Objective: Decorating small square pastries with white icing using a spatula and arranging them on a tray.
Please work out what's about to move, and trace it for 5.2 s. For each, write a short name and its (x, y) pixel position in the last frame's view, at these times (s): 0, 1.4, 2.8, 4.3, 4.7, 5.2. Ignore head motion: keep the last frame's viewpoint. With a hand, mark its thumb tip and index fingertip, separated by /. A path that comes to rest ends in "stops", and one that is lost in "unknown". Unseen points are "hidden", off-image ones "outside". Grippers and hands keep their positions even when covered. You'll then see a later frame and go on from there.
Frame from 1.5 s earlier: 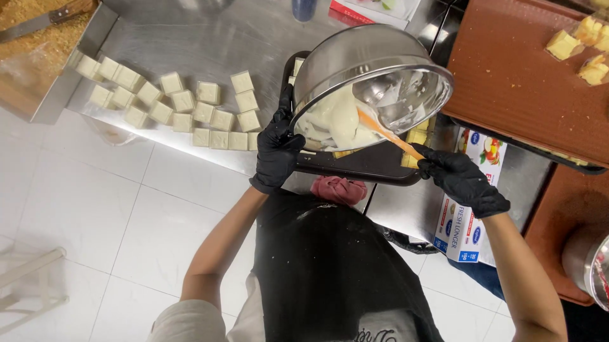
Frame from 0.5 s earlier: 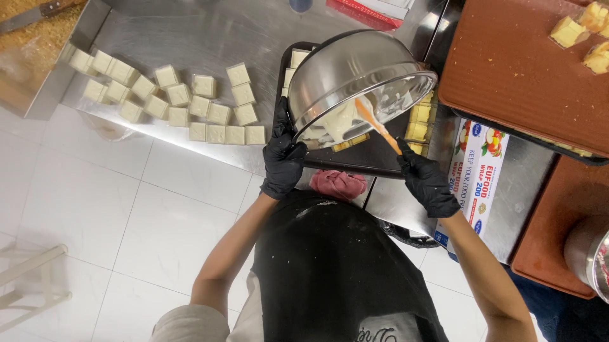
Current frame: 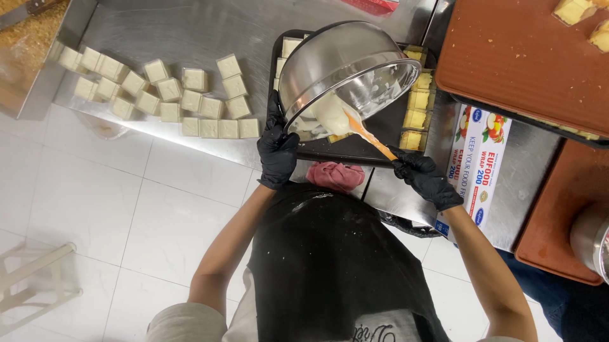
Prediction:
steel mixing bowl: (347, 82) (348, 79) (332, 67) (381, 67) (385, 66) (380, 65)
orange spatula: (369, 137) (376, 130) (381, 135) (386, 121) (385, 119) (391, 124)
left hand: (291, 139)/(276, 101) (286, 127)/(277, 95) (285, 126)/(261, 89) (316, 114)/(311, 83) (322, 116)/(315, 83) (309, 110)/(305, 72)
right hand: (399, 167)/(392, 151) (422, 161)/(418, 149) (433, 171)/(423, 156) (435, 155)/(427, 136) (438, 153)/(417, 126) (460, 170)/(436, 137)

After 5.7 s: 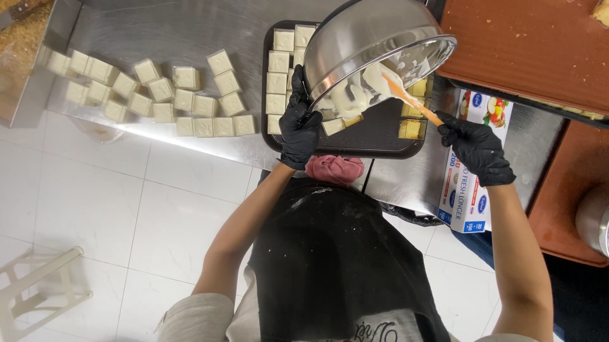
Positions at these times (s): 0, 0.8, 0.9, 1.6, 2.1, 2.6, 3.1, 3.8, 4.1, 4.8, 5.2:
steel mixing bowl: (377, 57) (378, 54) (378, 53) (366, 52) (357, 47) (333, 40) (338, 38) (332, 27) (338, 27) (330, 27) (345, 33)
orange spatula: (407, 97) (382, 113) (381, 114) (389, 123) (387, 129) (400, 123) (382, 96) (403, 119) (390, 129) (352, 107) (412, 71)
left hand: (306, 104)/(300, 69) (316, 105)/(313, 78) (321, 106)/(323, 97) (311, 105)/(294, 68) (306, 100)/(289, 68) (290, 89)/(275, 65) (288, 86)/(280, 66) (282, 85)/(264, 58) (286, 86)/(279, 75) (294, 86)/(289, 78) (302, 98)/(270, 59)
right hand: (445, 134)/(439, 118) (436, 145)/(418, 122) (435, 149)/(417, 122) (454, 163)/(438, 137) (437, 161)/(427, 138) (450, 164)/(448, 142) (435, 133)/(418, 107) (453, 159)/(449, 138) (450, 169)/(446, 150) (379, 167)/(375, 152) (446, 118)/(446, 87)

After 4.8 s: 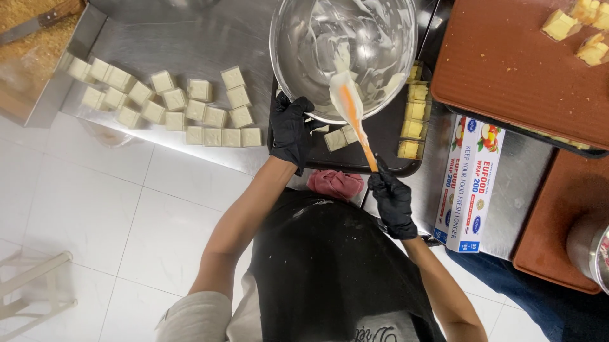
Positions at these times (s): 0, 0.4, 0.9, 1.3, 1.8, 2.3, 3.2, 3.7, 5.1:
steel mixing bowl: (344, 51) (357, 58) (363, 64) (367, 66) (297, 58) (235, 69) (235, 73) (232, 79) (230, 77)
orange spatula: (358, 125) (418, 96) (419, 45) (409, 46) (300, 45) stops
square pastry cup with white icing: (351, 133) (351, 133) (351, 133) (351, 133) (351, 133) (351, 133) (367, 141) stops
left hand: (306, 102)/(301, 94) (311, 114)/(286, 76) (315, 116)/(294, 84) (317, 118)/(296, 85) (263, 114)/(261, 107) (229, 133)/(224, 111) (236, 139)/(231, 117) (230, 144)/(226, 121) (234, 141)/(232, 126)
right hand: (380, 184)/(377, 170) (447, 141)/(448, 113) (476, 94)/(457, 59) (460, 103)/(449, 65) (418, 143)/(402, 141) (352, 182)/(347, 182) (359, 157)/(373, 143) (356, 153)/(373, 134) (359, 153)/(372, 132)

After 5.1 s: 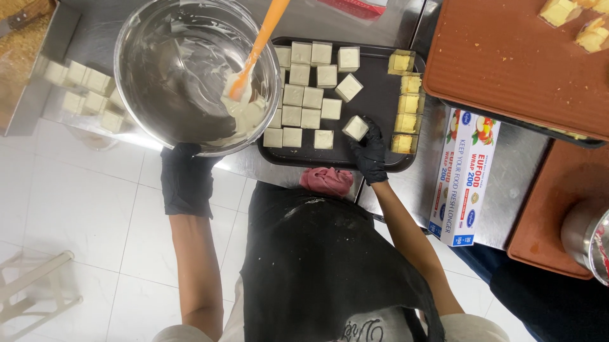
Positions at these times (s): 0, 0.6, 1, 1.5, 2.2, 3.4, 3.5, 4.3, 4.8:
steel mixing bowl: (198, 74) (189, 77) (187, 75) (190, 74) (185, 72) (186, 73) (186, 74) (177, 78) (182, 77)
square pastry cup with white icing: (356, 128) (354, 130) (352, 131) (352, 133) (349, 106) stops
square pastry cup with white icing: (324, 140) (324, 140) (324, 140) (324, 140) (324, 140) (342, 138) (343, 137) (345, 134) (338, 135)
left hand: (209, 144)/(207, 127) (203, 144)/(194, 123) (206, 141)/(203, 130) (205, 144)/(198, 125) (203, 144)/(198, 129) (208, 146)/(205, 135) (199, 145)/(192, 126) (193, 146)/(188, 127) (198, 148)/(194, 130)
right hand: (350, 142)/(363, 119) (346, 139)/(363, 118) (348, 143)/(360, 119) (348, 147)/(360, 122) (352, 141)/(361, 118) (340, 151)/(351, 127) (340, 149)/(350, 126) (342, 149)/(356, 128) (340, 153)/(350, 136)

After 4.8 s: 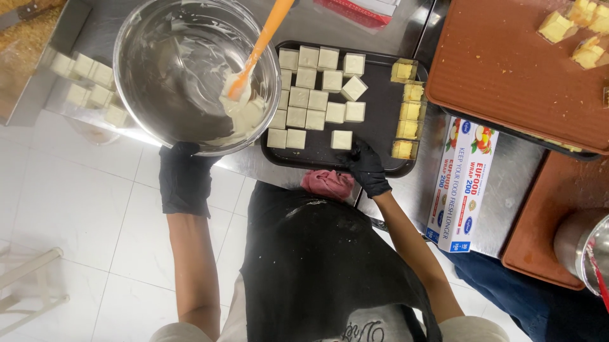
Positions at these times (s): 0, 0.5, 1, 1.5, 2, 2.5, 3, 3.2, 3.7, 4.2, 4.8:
square pastry cup with white icing: (342, 140) (331, 143) (344, 143) (342, 144) (348, 142) (346, 139) (346, 142) (343, 143) (334, 126) stops
square cup of yellow cake: (402, 150) (402, 150) (402, 150) (402, 150) (402, 150) (402, 150) (402, 150) (402, 150) (402, 150) (403, 149) (341, 147)
left hand: (207, 144)/(204, 127) (213, 144)/(206, 126) (210, 143)/(202, 123) (199, 144)/(199, 120) (198, 148)/(200, 126) (201, 149)/(198, 126) (196, 151)/(196, 125) (194, 149)/(198, 123) (201, 148)/(198, 123) (204, 146)/(199, 123) (204, 152)/(201, 127)
right hand: (342, 158)/(352, 142) (320, 155)/(343, 130) (341, 155)/(354, 133) (336, 152)/(351, 131) (342, 153)/(360, 128) (341, 153)/(353, 127) (342, 153)/(353, 130) (338, 152)/(348, 128) (336, 143)/(355, 122) (388, 155)/(425, 136) (342, 160)/(362, 132)

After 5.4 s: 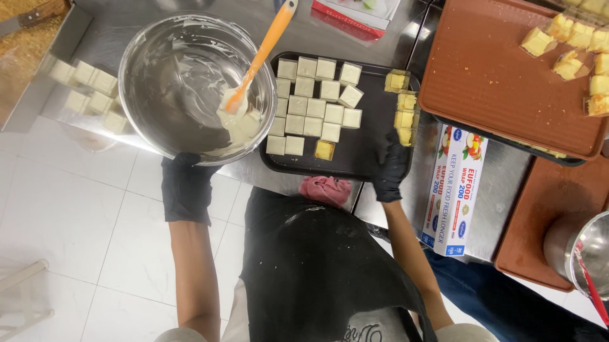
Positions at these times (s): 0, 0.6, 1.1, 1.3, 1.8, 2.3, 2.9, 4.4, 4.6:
steel mixing bowl: (198, 90) (213, 88) (281, 87) (293, 83) (335, 92) (325, 56) (322, 51) (338, 122) (343, 114)
orange spatula: (259, 60) (259, 60) (336, 115) (341, 134) (353, 63) (393, 74) (361, 117) (327, 169) (328, 170)
square cup of yellow cake: (403, 137) (346, 149) (346, 152) (346, 152) (346, 152) (346, 152) (346, 152) hidden hidden
left hand: (202, 158)/(202, 133) (208, 156)/(206, 130) (238, 146)/(239, 134) (246, 141)/(245, 127) (280, 132)/(277, 121) (272, 121)/(264, 89) (268, 112)/(257, 88) (271, 146)/(279, 99) (271, 140)/(279, 91)
right hand: (372, 151)/(391, 131) (350, 162)/(353, 144) (392, 104)/(403, 72) (387, 143)/(378, 129) (421, 54)/(405, 19) (438, 111)/(429, 85) (429, 143)/(417, 118) (398, 137)/(357, 120) (407, 137)/(363, 119)

